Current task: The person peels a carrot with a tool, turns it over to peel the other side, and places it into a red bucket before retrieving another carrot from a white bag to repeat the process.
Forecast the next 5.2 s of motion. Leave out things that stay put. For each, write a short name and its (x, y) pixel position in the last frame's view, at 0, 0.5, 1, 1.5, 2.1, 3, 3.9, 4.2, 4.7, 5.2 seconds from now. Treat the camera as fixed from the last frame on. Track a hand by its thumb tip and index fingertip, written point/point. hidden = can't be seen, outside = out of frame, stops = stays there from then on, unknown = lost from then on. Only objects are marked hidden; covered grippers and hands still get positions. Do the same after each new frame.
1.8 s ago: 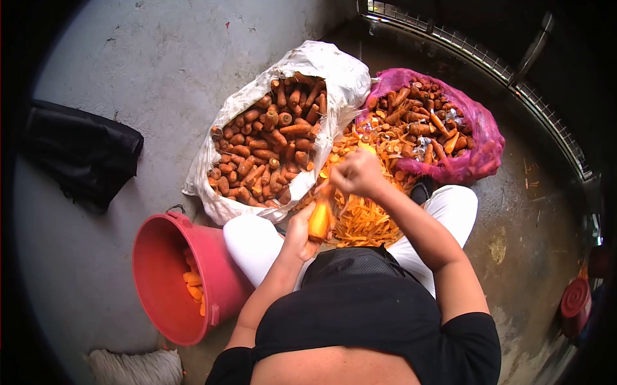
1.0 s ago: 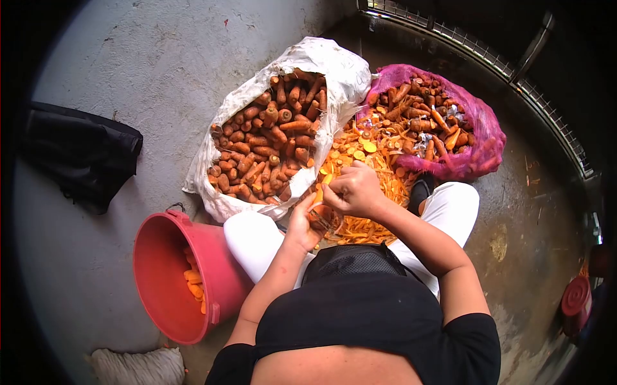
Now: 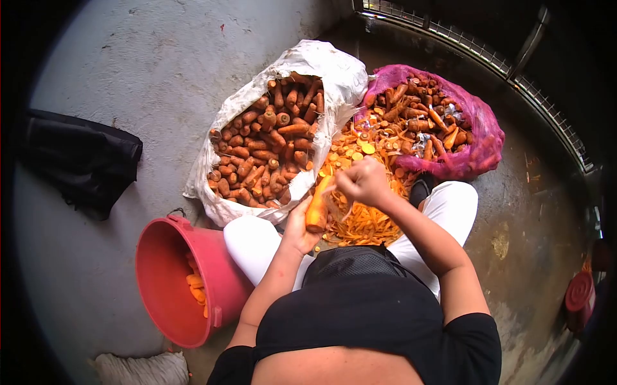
vegetable peeler: (334, 199) (324, 226) (358, 153) (319, 221) (314, 218) (318, 224) (349, 166) (324, 222) (332, 175) (329, 212)
left hand: (306, 194)/(325, 196) (311, 197)/(327, 200) (300, 194)/(322, 195) (307, 195)/(322, 196) (297, 192)/(314, 190) (305, 194)/(321, 198) (306, 195)/(325, 199) (306, 195)/(321, 198) (308, 201)/(329, 205) (307, 195)/(322, 198)
right hand: (339, 175)/(347, 187) (321, 193)/(339, 202) (364, 134)/(370, 144) (319, 189)/(335, 199) (308, 184)/(324, 191) (318, 192)/(333, 202) (358, 139)/(357, 152) (323, 191)/(336, 200) (333, 151)/(344, 163) (328, 184)/(339, 195)

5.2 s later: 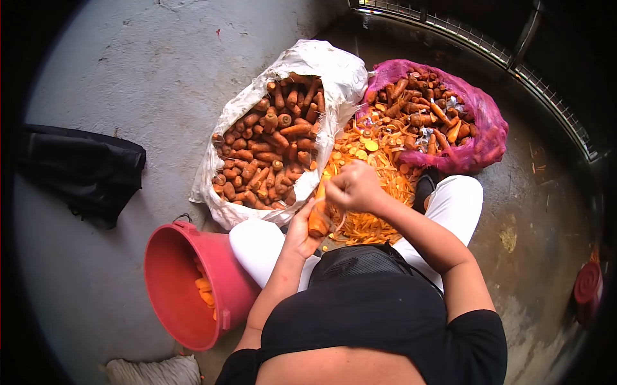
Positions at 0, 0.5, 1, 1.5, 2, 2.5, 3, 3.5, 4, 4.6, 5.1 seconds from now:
large peeled carrot: (319, 207) (322, 213) (320, 207) (323, 215) (318, 207) (325, 216) (317, 208) (323, 213) (320, 206) (316, 205) (312, 187)
vegetable peeler: (332, 213) (336, 184) (335, 211) (337, 178) (326, 218) (352, 160) (325, 222) (347, 158) (325, 224) (376, 151) (358, 186)
pink-handled knife: (368, 185) (368, 185) (368, 185) (368, 185) (368, 185) (368, 185) (368, 185) (368, 185) (368, 185) (368, 185) (363, 167)
left hand: (309, 197)/(324, 199) (311, 203)/(327, 204) (310, 199)/(328, 198) (311, 205)/(330, 206) (308, 201)/(324, 200) (314, 208)/(333, 209) (306, 201)/(322, 199) (311, 207)/(329, 208) (309, 200)/(325, 201) (306, 194)/(333, 196) (310, 181)/(314, 179)
right hand: (329, 184)/(341, 195) (338, 160)/(348, 171) (333, 181)/(342, 190) (339, 152)/(350, 166) (325, 188)/(338, 197) (354, 138)/(367, 151) (321, 193)/(336, 201) (350, 134)/(360, 146) (326, 196)/(342, 205) (379, 141)/(388, 154) (367, 190)/(369, 185)

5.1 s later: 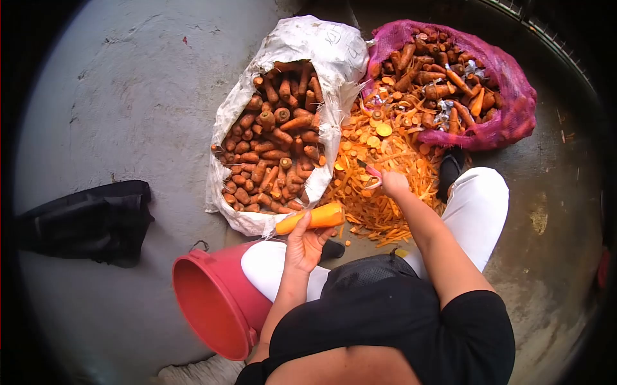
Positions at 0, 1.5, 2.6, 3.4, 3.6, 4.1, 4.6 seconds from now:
large peeled carrot: (310, 219) (327, 224) (306, 204) (303, 212) (306, 212) (309, 211) (300, 214)
vegetable peeler: (373, 181) (351, 221) (350, 219) (345, 234) (356, 209) (344, 234) (370, 200)
pink-handled knife: (372, 172) (344, 255) (347, 264) (334, 280) (355, 245) (331, 279) (366, 228)
left hand: (306, 215)/(312, 208) (336, 223)/(314, 204) (311, 212)/(301, 207) (314, 217)/(305, 213) (315, 218)/(308, 212) (318, 218)/(309, 216) (312, 215)/(302, 215)
right hand: (383, 185)/(386, 179) (339, 196)/(330, 209) (339, 220)/(343, 214) (336, 235)/(350, 226) (350, 209)/(359, 210) (339, 234)/(337, 221) (367, 207)/(373, 209)

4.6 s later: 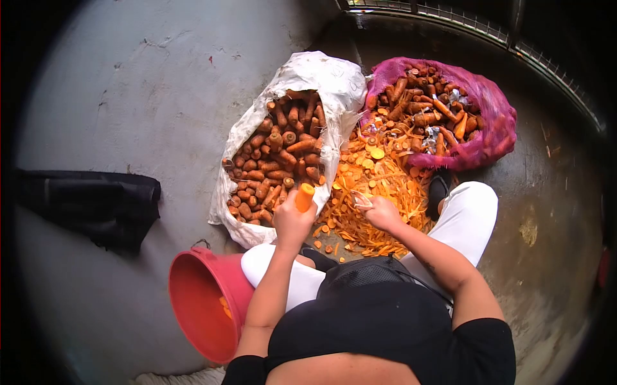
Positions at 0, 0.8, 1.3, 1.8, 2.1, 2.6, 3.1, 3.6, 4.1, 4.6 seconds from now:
large peeled carrot: (304, 199) (314, 212) (314, 208) (304, 204) (308, 208) (299, 208) (308, 209) (300, 209) (308, 209) (300, 210)
vegetable peeler: (362, 201) (347, 227) (348, 223) (363, 208) (341, 229) (361, 209) (340, 229) (358, 212) (335, 230) (367, 202)
pink-handled knife: (356, 195) (328, 212) (330, 208) (355, 202) (322, 212) (353, 203) (321, 213) (349, 205) (318, 213) (361, 200)
left hand: (313, 200)/(305, 201) (323, 216)/(314, 211) (322, 212)/(313, 208) (312, 208)/(304, 206) (315, 210)/(307, 209) (307, 211)/(299, 208) (316, 212)/(307, 211) (308, 211)/(300, 210) (316, 213)/(307, 212) (310, 210)/(302, 208)
right hand: (359, 206)/(365, 210) (337, 225)/(349, 223) (339, 220)/(341, 216) (355, 208)/(360, 214) (334, 226)/(339, 220) (354, 209)/(360, 213) (333, 227)/(345, 226) (349, 210)/(356, 216) (328, 228)/(340, 226) (361, 206)/(365, 213)

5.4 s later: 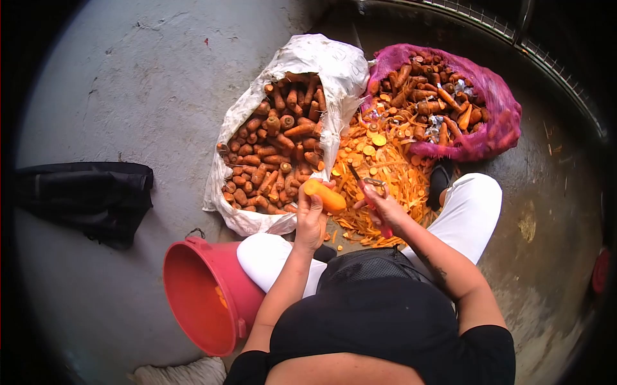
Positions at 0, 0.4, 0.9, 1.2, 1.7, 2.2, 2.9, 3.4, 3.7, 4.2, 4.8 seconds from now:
large peeled carrot: (325, 196) (340, 194) (331, 197) (326, 195) (323, 195) (323, 198) (342, 201) (323, 201) (324, 203) (324, 200) (310, 193)
vegetable peeler: (374, 187) (371, 184) (376, 187) (366, 205) (359, 210) (354, 207) (364, 207) (374, 191) (363, 216) (360, 219) (375, 198)
pink-handled knife: (369, 200) (364, 199) (366, 187) (351, 197) (344, 200) (341, 200) (358, 208) (366, 185) (345, 203) (342, 205) (369, 193)
left hand: (314, 193)/(321, 181) (347, 200)/(336, 184) (339, 211)/(333, 191) (332, 201)/(322, 197) (325, 200)/(318, 196) (322, 201)/(317, 196) (348, 220)/(349, 205) (332, 214)/(320, 201) (331, 215)/(319, 206) (323, 208)/(317, 201) (327, 199)/(317, 193)
right hand: (369, 184)/(361, 193) (362, 187)/(352, 199) (355, 200)/(351, 194) (356, 202)/(351, 199) (351, 210)/(347, 207) (348, 211)/(348, 212) (357, 205)/(364, 211) (366, 191)/(370, 205) (355, 216)/(354, 208) (351, 219)/(348, 215) (368, 198)/(372, 214)

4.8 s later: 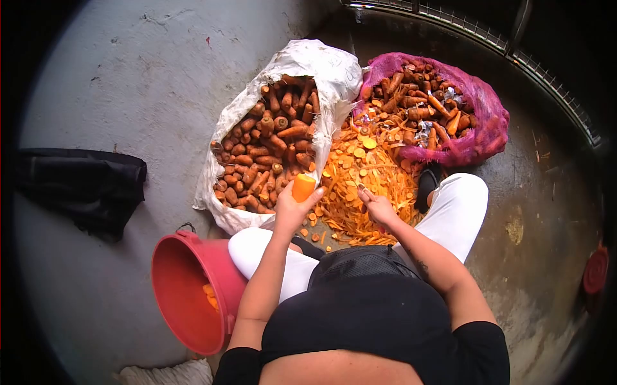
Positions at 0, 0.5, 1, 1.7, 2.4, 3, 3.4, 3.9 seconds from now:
large peeled carrot: (303, 188) (311, 197) (313, 199) (172, 256) (200, 280) hidden hidden hidden
vegetable peeler: (365, 194) (369, 191) (365, 194) (361, 198) (353, 175) (369, 169) (368, 171) (359, 169)
pink-handled knife: (360, 190) (364, 191) (360, 193) (359, 196) (348, 173) (363, 166) (361, 168) (351, 165)
left hand: (320, 190)/(310, 185) (294, 182)/(315, 185) (293, 186)/(313, 187) (159, 246)/(154, 250) (241, 181)/(232, 176) (286, 175)/(289, 187) (284, 177)/(285, 186) (252, 171)/(256, 171)
right hand: (358, 194)/(362, 211) (361, 188)/(360, 186) (357, 191)/(362, 211) (354, 196)/(360, 209) (345, 178)/(361, 188) (361, 169)/(371, 178) (362, 172)/(368, 177) (352, 170)/(361, 172)

